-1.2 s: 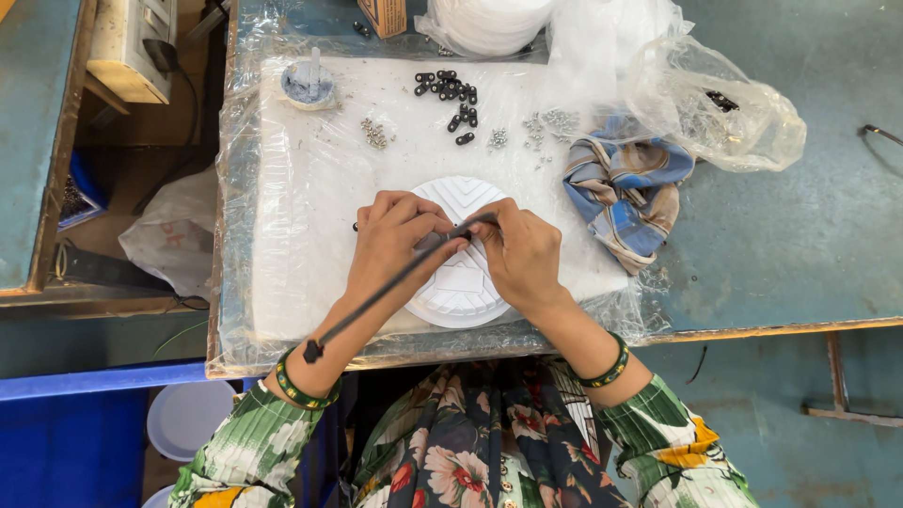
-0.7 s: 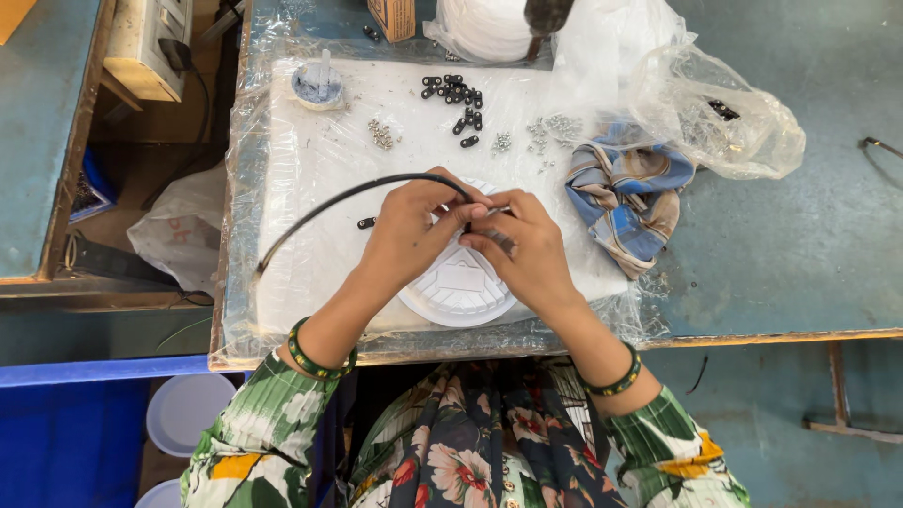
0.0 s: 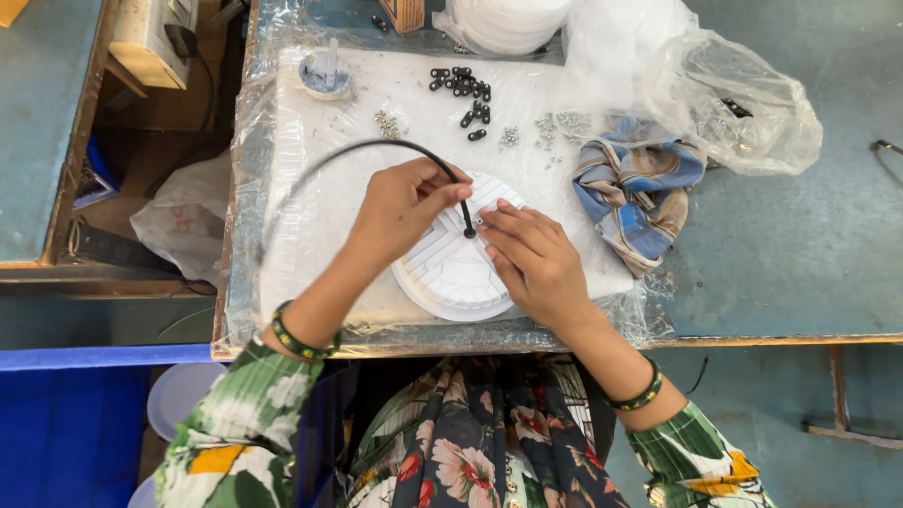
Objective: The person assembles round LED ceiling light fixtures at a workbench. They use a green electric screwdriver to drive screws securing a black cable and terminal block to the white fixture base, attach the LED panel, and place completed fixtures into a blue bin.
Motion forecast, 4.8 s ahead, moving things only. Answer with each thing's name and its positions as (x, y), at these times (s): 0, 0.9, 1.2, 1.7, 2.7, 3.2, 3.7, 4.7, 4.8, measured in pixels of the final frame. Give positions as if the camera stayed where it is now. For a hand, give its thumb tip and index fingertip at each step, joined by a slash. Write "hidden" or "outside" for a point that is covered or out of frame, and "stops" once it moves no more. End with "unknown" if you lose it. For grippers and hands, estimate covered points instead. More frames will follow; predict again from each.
white round fixture base: (461, 248) (459, 250) (460, 247) (466, 246) (467, 244) (500, 133) (505, 133) stops
black cable: (374, 143) (372, 154) (375, 155) (378, 195) (367, 203) outside (461, 9) outside outside
left hand: (467, 197)/(461, 190) (455, 241)/(463, 202) (458, 245)/(459, 205) (467, 230)/(469, 224) (475, 216)/(467, 207) (514, 98)/(501, 91) (526, 97)/(517, 81) (518, 96)/(504, 77) (518, 95)/(504, 78)
right hand: (489, 248)/(482, 230) (494, 263)/(480, 240) (491, 258)/(483, 233) (493, 269)/(481, 237) (467, 323)/(472, 261) (549, 172)/(543, 115) (568, 158)/(554, 112) stops

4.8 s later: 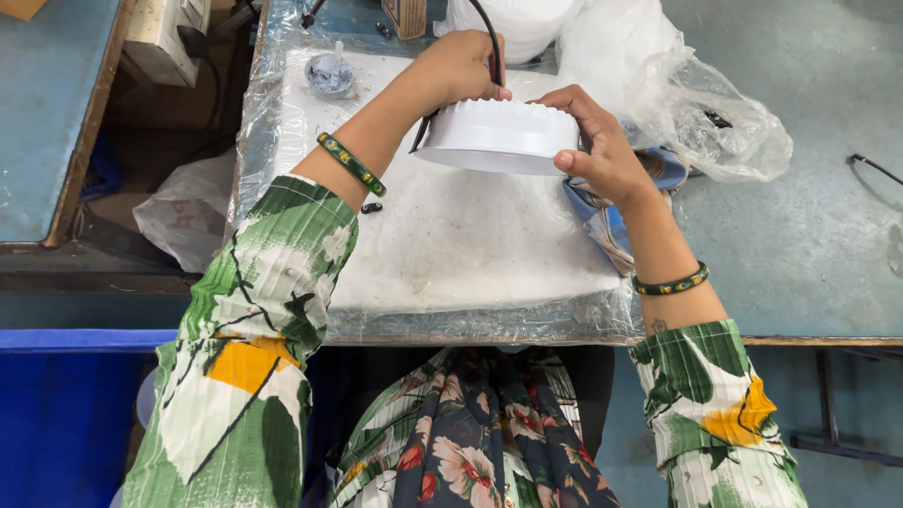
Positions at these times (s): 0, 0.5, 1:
white round fixture base: (499, 137) (497, 138) (491, 186)
black cable: (477, 7) (474, 7) (435, 8)
left hand: (510, 100)/(497, 85) (508, 100)/(494, 83) (505, 131)/(497, 122)
right hand: (555, 160)/(538, 113) (553, 162)/(537, 115) (530, 235)/(525, 162)

